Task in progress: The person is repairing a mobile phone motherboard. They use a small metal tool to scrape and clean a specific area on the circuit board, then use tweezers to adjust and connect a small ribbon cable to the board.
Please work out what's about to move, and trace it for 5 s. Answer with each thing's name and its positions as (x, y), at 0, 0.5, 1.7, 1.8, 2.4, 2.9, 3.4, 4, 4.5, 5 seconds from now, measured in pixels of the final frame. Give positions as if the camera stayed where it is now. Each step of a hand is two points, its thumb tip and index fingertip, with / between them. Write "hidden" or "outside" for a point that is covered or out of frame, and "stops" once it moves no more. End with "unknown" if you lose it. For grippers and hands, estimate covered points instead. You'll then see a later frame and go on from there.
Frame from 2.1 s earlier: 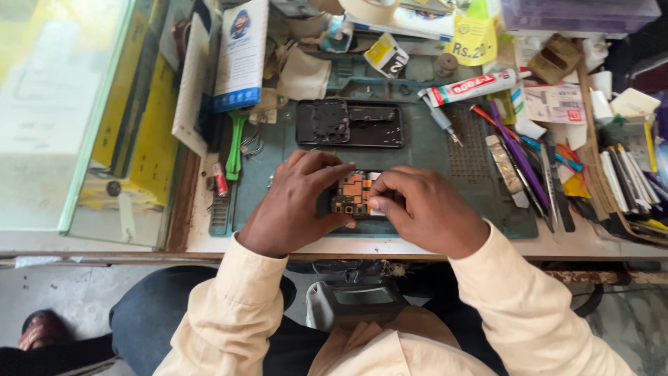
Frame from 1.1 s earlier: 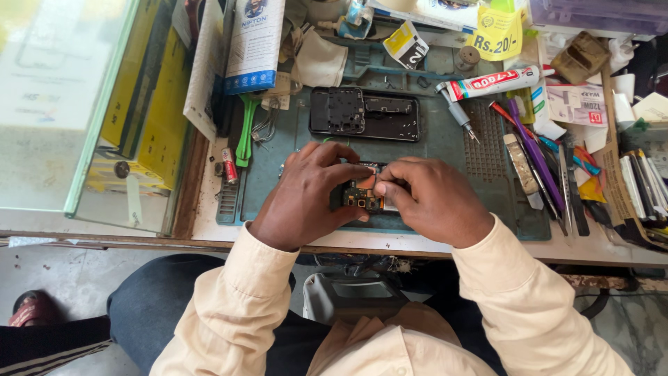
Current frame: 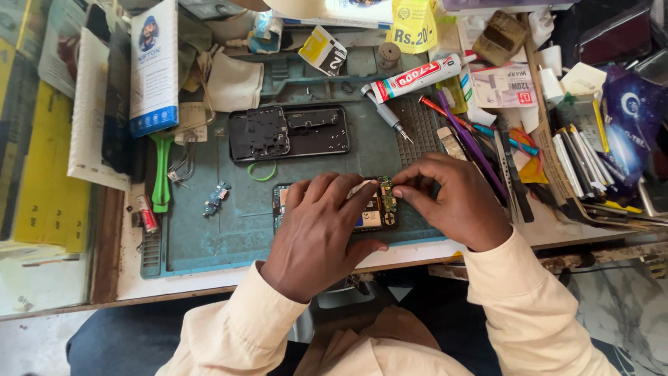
left hand: (381, 250)/(373, 183) (383, 246)/(369, 185) (374, 240)/(351, 156) (373, 239)/(351, 160) (370, 241)/(351, 162) (372, 242)/(352, 163) (372, 242)/(352, 163) (373, 240)/(355, 165) (372, 240)/(354, 165) (369, 236)/(380, 187)
right hand: (397, 194)/(400, 182) (395, 195)/(391, 179) (399, 195)/(399, 177) (400, 196)/(401, 186) (396, 199)/(397, 189) (398, 202)/(393, 190) (397, 206)/(394, 191) (398, 204)/(399, 191) (399, 207)/(398, 194) (403, 206)/(400, 201)

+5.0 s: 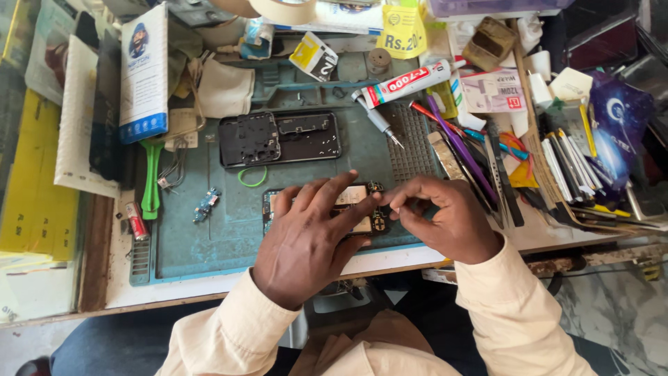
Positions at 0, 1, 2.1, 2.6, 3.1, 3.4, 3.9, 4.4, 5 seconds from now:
opened phone with exposed battery: (329, 211) (336, 210) (329, 216) (327, 217) (332, 219) (334, 221) (330, 225) stops
small green circuit board: (377, 196) (381, 198) (380, 203) (383, 205) (387, 208) stops
left hand: (365, 243)/(376, 194) (364, 245)/(362, 186) (342, 256)/(321, 179) (339, 257)/(325, 170) (338, 261)/(328, 166) (335, 247)/(292, 155) (270, 234)/(237, 132) (276, 211)/(258, 138) (291, 216)/(289, 157)
right hand: (400, 212)/(397, 207) (392, 207)/(395, 193) (389, 213)/(383, 175) (391, 215)/(385, 184) (397, 223)/(393, 187) (400, 228)/(396, 191) (401, 230)/(397, 193) (398, 226)/(394, 187) (398, 219)/(395, 190)

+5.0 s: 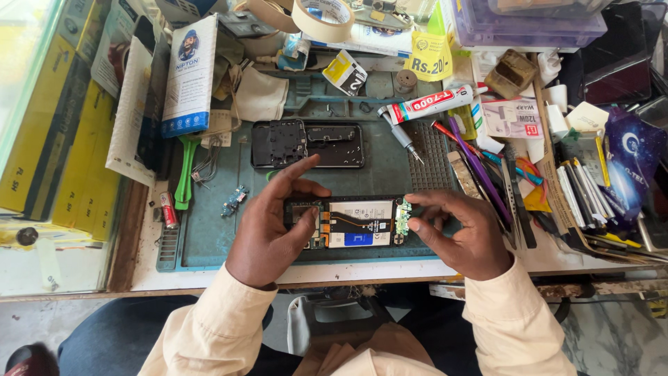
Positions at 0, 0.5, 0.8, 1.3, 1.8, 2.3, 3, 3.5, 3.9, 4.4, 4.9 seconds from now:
opened phone with exposed battery: (345, 222) (346, 223) (346, 224) (346, 224) (346, 222) (347, 219) (345, 220) (343, 220) (347, 218) (351, 211) (351, 209)
small green circuit board: (403, 217) (402, 216) (402, 216) (401, 214) (401, 213) (399, 212) (397, 209) (396, 209) (393, 209) (390, 199) (389, 199)
left hand: (313, 214)/(315, 159) (311, 215)/(317, 160) (310, 217)/(318, 160) (311, 217)/(319, 160) (309, 215)/(321, 162) (351, 260)/(342, 170) (345, 253)/(341, 175) (344, 252)/(340, 176) (344, 251)/(343, 177) (344, 246)/(347, 170) (343, 243)/(343, 171)
right hand: (412, 226)/(411, 198) (411, 227)/(410, 199) (411, 227)/(411, 196) (410, 226)/(408, 193) (410, 221)/(407, 193) (409, 218)/(406, 190) (407, 226)/(405, 200) (409, 218)/(407, 204) (407, 223)/(404, 207) (397, 233)/(390, 217) (394, 234)/(387, 213)

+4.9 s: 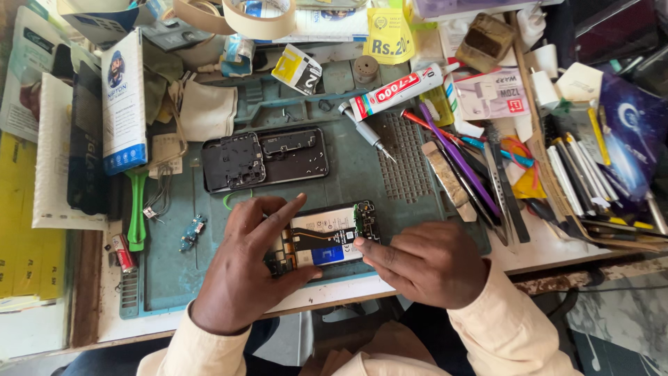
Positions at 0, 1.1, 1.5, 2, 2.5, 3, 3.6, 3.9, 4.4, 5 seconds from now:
opened phone with exposed battery: (318, 237) (317, 244) (315, 247) (315, 247) (318, 249) (319, 251) (310, 258) (302, 260) stops
small green circuit board: (361, 220) (368, 224) (368, 226) (365, 228) (369, 230) (369, 230) (369, 233) hidden hidden hidden
left hand: (314, 276)/(302, 196) (312, 284)/(305, 211) (313, 284)/(306, 213) (314, 287)/(305, 214) (315, 287)/(305, 217) (316, 288)/(306, 220) (295, 302)/(275, 219) (273, 304)/(260, 226) (276, 299)/(268, 236) (285, 296)/(276, 232)
right hand: (371, 258)/(358, 239) (370, 250)/(386, 241) (373, 254)/(384, 246) (373, 260)/(379, 249) (377, 250)/(380, 234) (376, 242)/(383, 233) (375, 242)/(381, 232) (308, 271)/(304, 258) (294, 274)/(301, 262) (300, 272)/(303, 257)

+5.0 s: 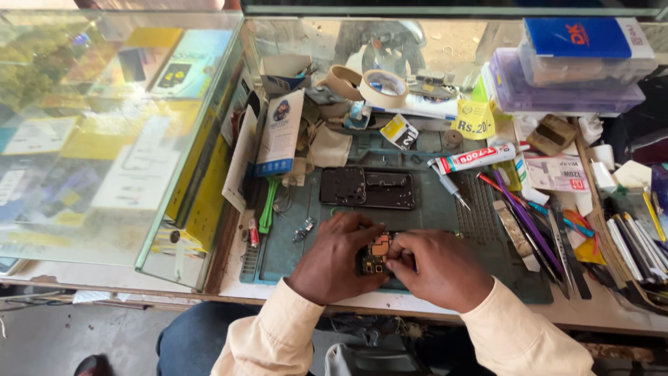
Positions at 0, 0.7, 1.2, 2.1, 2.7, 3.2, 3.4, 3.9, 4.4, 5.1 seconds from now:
opened phone with exposed battery: (395, 254) (398, 256) (407, 250) (406, 250) (405, 248) (405, 251) (401, 251) (422, 246) (424, 244) (428, 246)
left hand: (380, 279)/(382, 227) (383, 280)/(386, 228) (384, 278)/(387, 223) (386, 276)/(387, 222) (387, 274)/(390, 221) (386, 278)/(390, 224) (387, 276)/(394, 226) (414, 279)/(424, 213) (440, 279)/(452, 214) (459, 272)/(457, 221)
right hand: (392, 264)/(395, 255) (393, 264)/(401, 255) (399, 248)/(400, 246) (397, 246)/(400, 248) (395, 249)/(401, 248) (400, 249)/(407, 247) (394, 255)/(391, 248) (467, 255)/(455, 239) (473, 269)/(470, 223) (464, 264)/(463, 227)

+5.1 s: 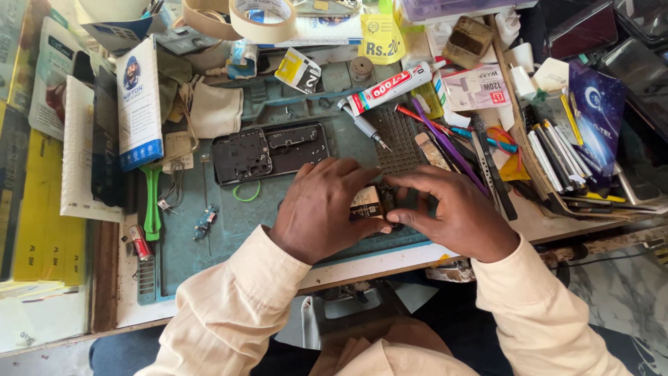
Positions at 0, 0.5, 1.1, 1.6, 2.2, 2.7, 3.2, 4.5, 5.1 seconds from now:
opened phone with exposed battery: (350, 211) (349, 213) (342, 218) (337, 217) stops
flat metal pry tool: (433, 153) (433, 153) (433, 153) (433, 153) (433, 153) (433, 153) (433, 153) (396, 150) (396, 152)
left hand: (386, 233)/(377, 176) (377, 229)/(375, 185) (379, 228)/(380, 188) (384, 222)/(371, 176) (391, 244)/(385, 222) (390, 245)/(384, 227) (386, 237)/(389, 218) (387, 236)/(392, 208) (386, 237)/(388, 217)
right hand: (392, 221)/(386, 179) (398, 213)/(393, 185) (391, 210)/(395, 199) (395, 204)/(394, 192) (392, 202)/(390, 191) (410, 178)/(407, 171) (460, 177)/(464, 163) (398, 176)/(413, 144) (399, 178)/(413, 151)

